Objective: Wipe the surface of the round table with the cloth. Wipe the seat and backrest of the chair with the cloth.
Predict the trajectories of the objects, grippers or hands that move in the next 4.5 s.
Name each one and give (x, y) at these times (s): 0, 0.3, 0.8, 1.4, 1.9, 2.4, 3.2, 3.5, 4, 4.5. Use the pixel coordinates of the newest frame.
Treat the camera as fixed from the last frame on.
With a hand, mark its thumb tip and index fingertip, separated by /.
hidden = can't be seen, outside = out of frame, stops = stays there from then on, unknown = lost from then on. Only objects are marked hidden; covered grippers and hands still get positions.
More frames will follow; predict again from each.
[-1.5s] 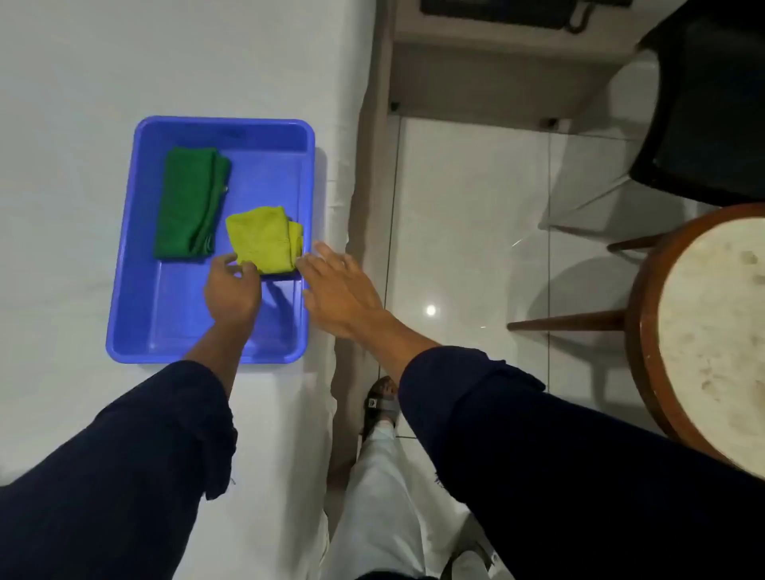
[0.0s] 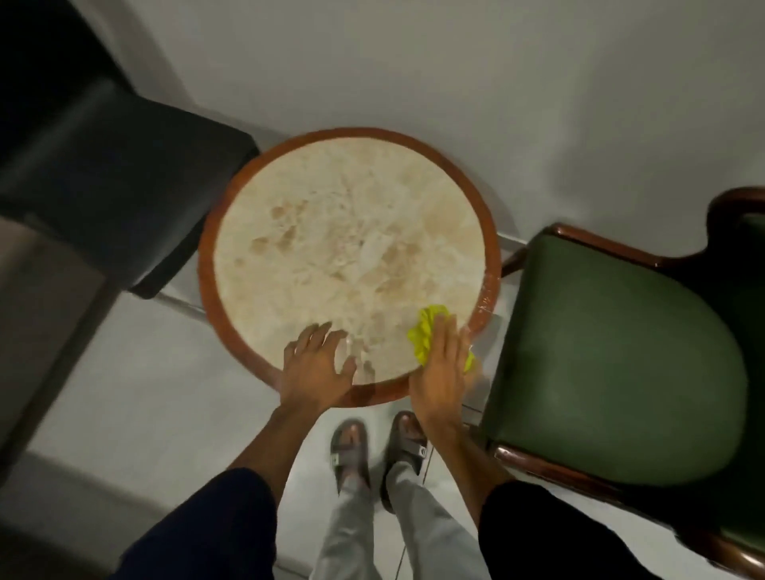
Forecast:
yellow cloth: (438, 337) (450, 342) (490, 227) (488, 281) (557, 323) (699, 372) (747, 403) (657, 386) outside outside
left hand: (350, 358)/(344, 335) (388, 298)/(387, 270) (389, 297)/(386, 267) (390, 294)/(386, 265) (407, 291)/(396, 274) (567, 372)/(557, 340) (568, 372)/(555, 341) (568, 369)/(555, 343) outside outside
right hand: (430, 373)/(443, 315) (420, 347)/(448, 327) (473, 238)/(488, 220) (462, 292)/(487, 277) (543, 344)/(572, 313) (666, 385)/(693, 358) (700, 404)/(744, 387) (625, 397)/(647, 361) outside outside

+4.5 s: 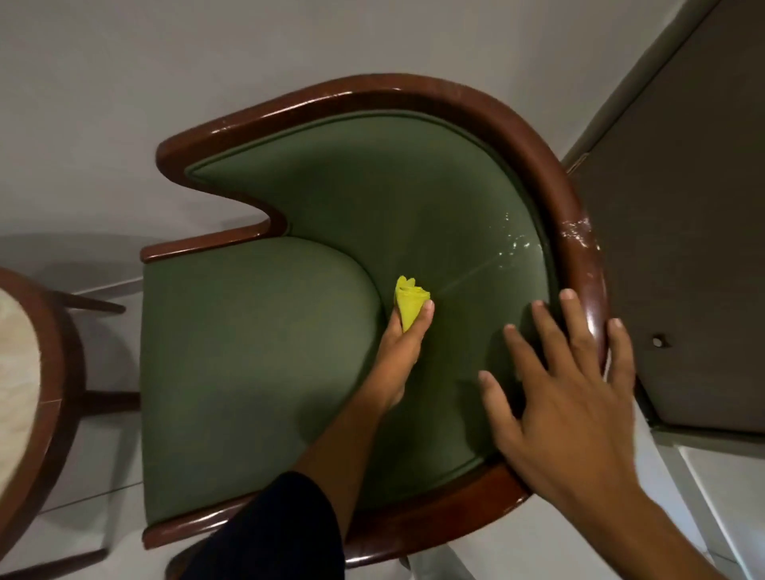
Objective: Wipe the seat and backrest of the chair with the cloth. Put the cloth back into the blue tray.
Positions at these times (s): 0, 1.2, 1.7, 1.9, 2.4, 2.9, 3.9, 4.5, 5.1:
yellow cloth: (411, 303) (512, 209) (487, 170) (537, 286) (523, 110) (525, 114) (610, 210) (213, 444) outside
left hand: (436, 303)/(421, 293) (532, 244)/(537, 175) (511, 194)/(478, 147) (548, 323)/(562, 259) (563, 124)/(547, 113) (547, 146)/(555, 130) (649, 245)/(589, 225) (92, 371)/(230, 347) unknown
right hand: (485, 372)/(509, 340) (508, 390)/(534, 332) (532, 441)/(566, 385) (534, 446)/(567, 389) (535, 439)/(562, 385) (540, 432)/(556, 388) (541, 442)/(556, 397) (296, 424)/(262, 437) outside

